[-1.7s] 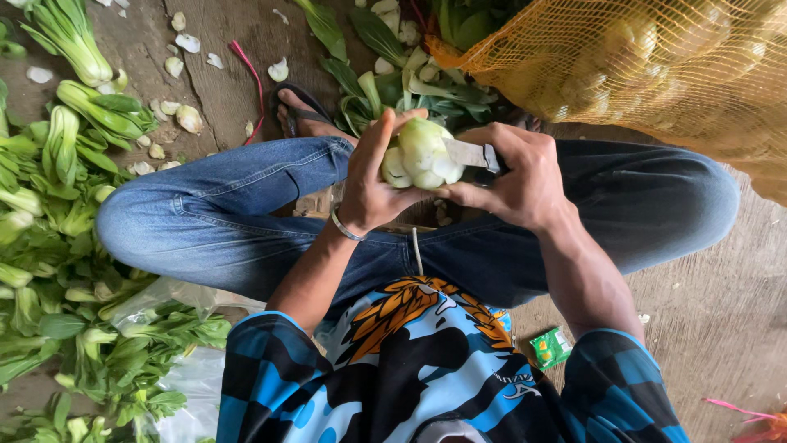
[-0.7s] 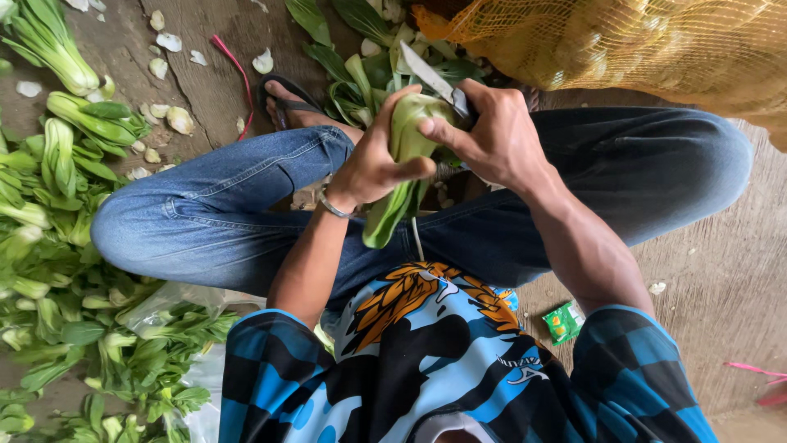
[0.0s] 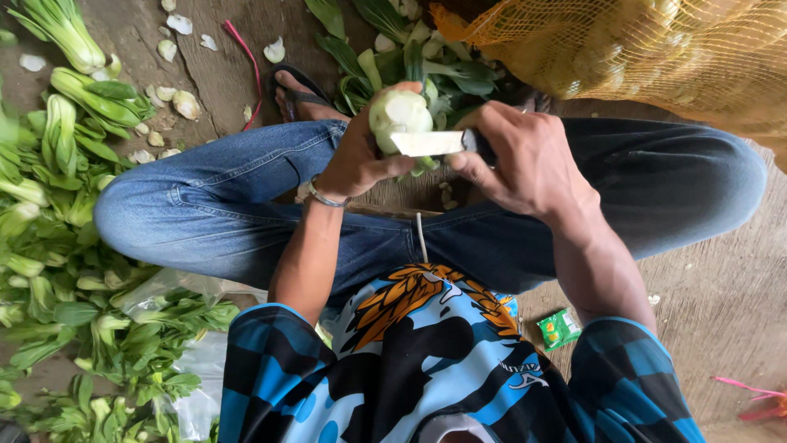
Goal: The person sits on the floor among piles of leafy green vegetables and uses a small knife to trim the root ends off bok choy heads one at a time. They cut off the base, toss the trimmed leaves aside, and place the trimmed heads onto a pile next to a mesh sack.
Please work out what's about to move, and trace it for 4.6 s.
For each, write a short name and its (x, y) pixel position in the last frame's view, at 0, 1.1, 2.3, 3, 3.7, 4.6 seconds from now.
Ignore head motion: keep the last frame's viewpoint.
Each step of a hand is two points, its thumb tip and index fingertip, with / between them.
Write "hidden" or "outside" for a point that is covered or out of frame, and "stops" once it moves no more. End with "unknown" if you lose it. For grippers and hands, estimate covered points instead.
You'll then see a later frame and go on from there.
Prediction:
small knife with black handle: (443, 143) (442, 150) (579, 78) outside outside outside
bok choy head: (401, 121) (406, 175) hidden hidden hidden hidden
left hand: (416, 169)/(414, 88) (423, 212)/(432, 158) outside (557, 10)/(552, 11) (562, 55)/(544, 41) (440, 63)/(383, 10)
right hand: (449, 158)/(470, 130) (453, 155)/(494, 144) (594, 75)/(556, 88) outside outside outside/(736, 112)

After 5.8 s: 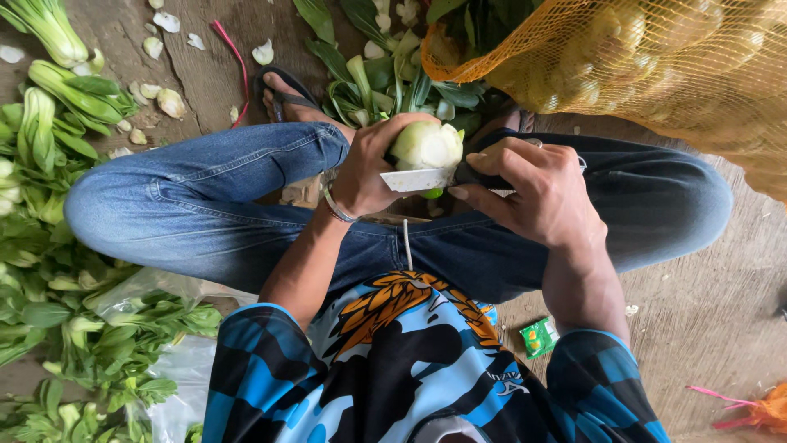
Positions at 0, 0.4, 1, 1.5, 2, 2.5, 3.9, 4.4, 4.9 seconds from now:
small knife with black handle: (433, 178) (464, 163) (428, 174) (394, 164) (496, 113) (455, 96) (784, 99) (751, 101) (759, 95)
bok choy head: (427, 149) (415, 170) (386, 176) (340, 173) (327, 182) (330, 149) hidden hidden hidden
left hand: (441, 174)/(430, 121) (432, 200)/(423, 145) (406, 205)/(396, 142) (345, 207)/(362, 148) (297, 123)/(359, 127) (266, 100)/(354, 80) unknown
right hand: (457, 195)/(476, 162) (471, 175)/(495, 152) (406, 217)/(408, 153) (386, 211)/(399, 177) (465, 170)/(445, 140) (456, 131)/(468, 89) (708, 124)/(731, 90) (690, 119)/(715, 87) (689, 110)/(714, 84)

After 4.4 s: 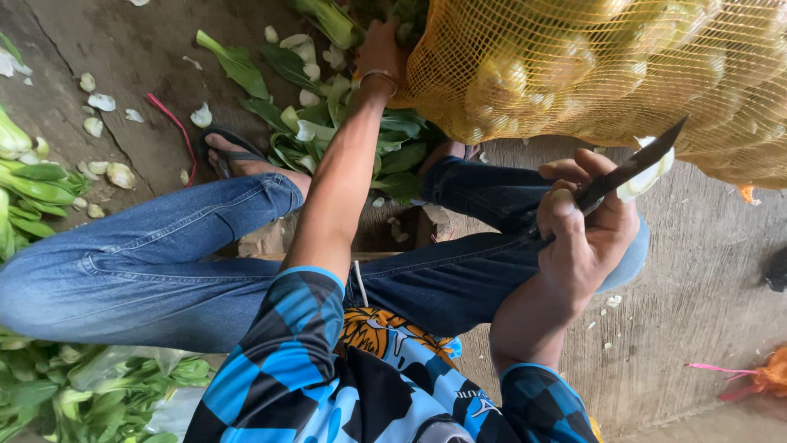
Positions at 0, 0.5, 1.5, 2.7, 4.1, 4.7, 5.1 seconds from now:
small knife with black handle: (617, 176) (621, 172) (542, 160) (384, 194) (317, 275) (309, 286) (306, 290)
bok choy head: hidden hidden hidden (361, 217) (300, 242) (298, 248) (303, 253)
bok choy head: hidden (301, 63) (232, 114) (207, 121) stops
left hand: (420, 30)/outside (296, 75)/(278, 77) (270, 160)/(237, 121) (375, 268)/(308, 195) (329, 240)/(284, 227) (323, 248)/(276, 227) (325, 254)/(291, 237)
right hand: (565, 196)/(586, 159) (564, 186)/(584, 157) (501, 182)/(522, 143) (342, 257)/(368, 193) (336, 273)/(352, 253) (335, 297)/(342, 272) (333, 298)/(342, 273)

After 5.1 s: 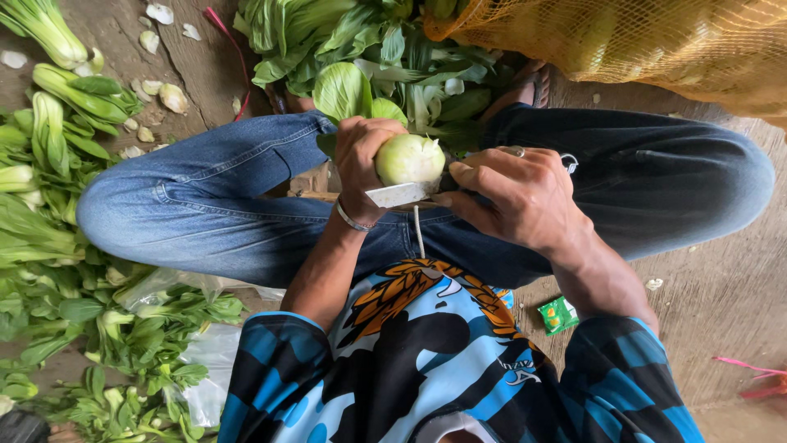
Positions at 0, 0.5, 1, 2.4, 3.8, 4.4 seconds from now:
small knife with black handle: (416, 191) (469, 121) (458, 124) (500, 76) (537, 105) (447, 144)
bok choy head: (407, 158) (402, 184) (420, 138) (91, 144) hidden hidden
bok choy head: (287, 30) (287, 30) (287, 30) (287, 30) (245, 2) (417, 92)
left hand: (430, 161)/(397, 138) (421, 179)/(397, 161) (450, 161)/(413, 111) (80, 194)/(63, 140) (257, 26)/outside (441, 147)/(403, 60)
right hand: (441, 203)/(461, 173) (485, 133)/(508, 121) (434, 183)/(451, 117) (474, 106)/(480, 68) (514, 116)/(510, 85) (468, 163)/(485, 133)

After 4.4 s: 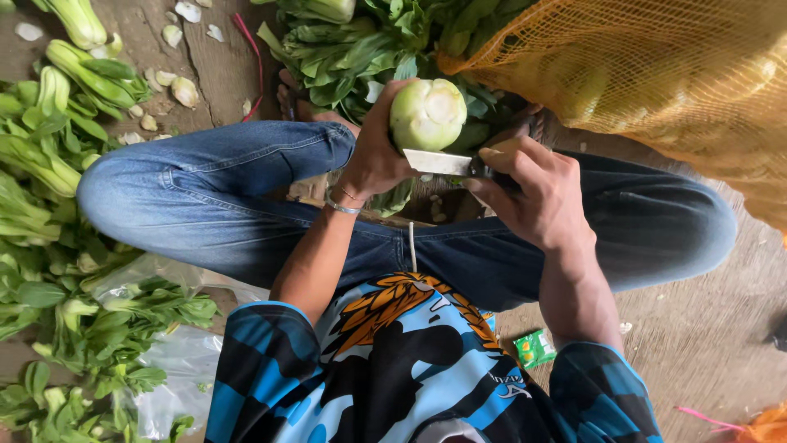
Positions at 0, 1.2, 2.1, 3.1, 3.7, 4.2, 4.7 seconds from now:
small knife with black handle: (453, 165) (451, 181) (414, 198) (548, 134) (527, 92) (531, 108) (504, 113)
bok choy head: (427, 117) (423, 154) (423, 193) (507, 137) (442, 146) hidden hidden
bok choy head: (320, 9) (320, 9) (320, 9) (320, 9) (320, 9) (320, 9) (350, 45)
left hand: (444, 169)/(419, 86) (436, 192)/(430, 118) (430, 238)/(436, 159) (419, 152)/(396, 135) (425, 129)/(447, 120) unknown
right hand: (470, 184)/(488, 158) (464, 198)/(480, 172) (478, 205)/(491, 173) (488, 174)/(542, 116) (488, 108)/(510, 64) (485, 120)/(514, 64) (485, 129)/(487, 104)

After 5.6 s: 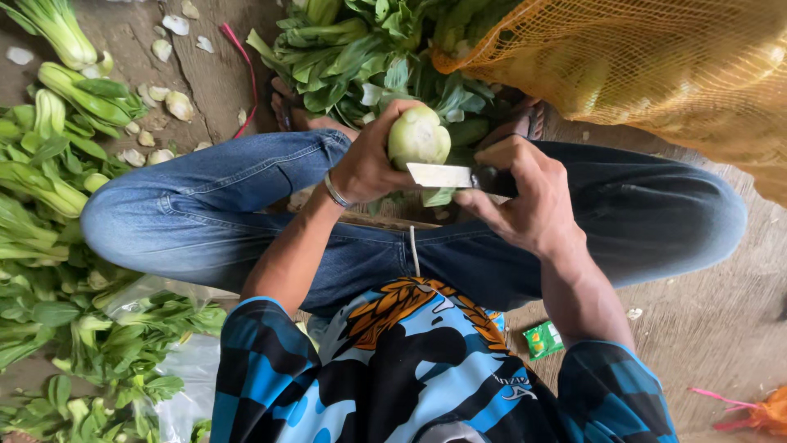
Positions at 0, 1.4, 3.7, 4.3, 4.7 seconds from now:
small knife with black handle: (457, 177) (424, 210) (543, 126) (530, 122) (526, 117)
bok choy head: (418, 140) (417, 181) hidden hidden hidden
left hand: (436, 188)/(426, 110) (432, 216)/(431, 161) unknown
right hand: (453, 196)/(484, 153) (447, 219)/(471, 194) (552, 130)/(543, 126) (537, 141)/(540, 137) (529, 134)/(535, 127)

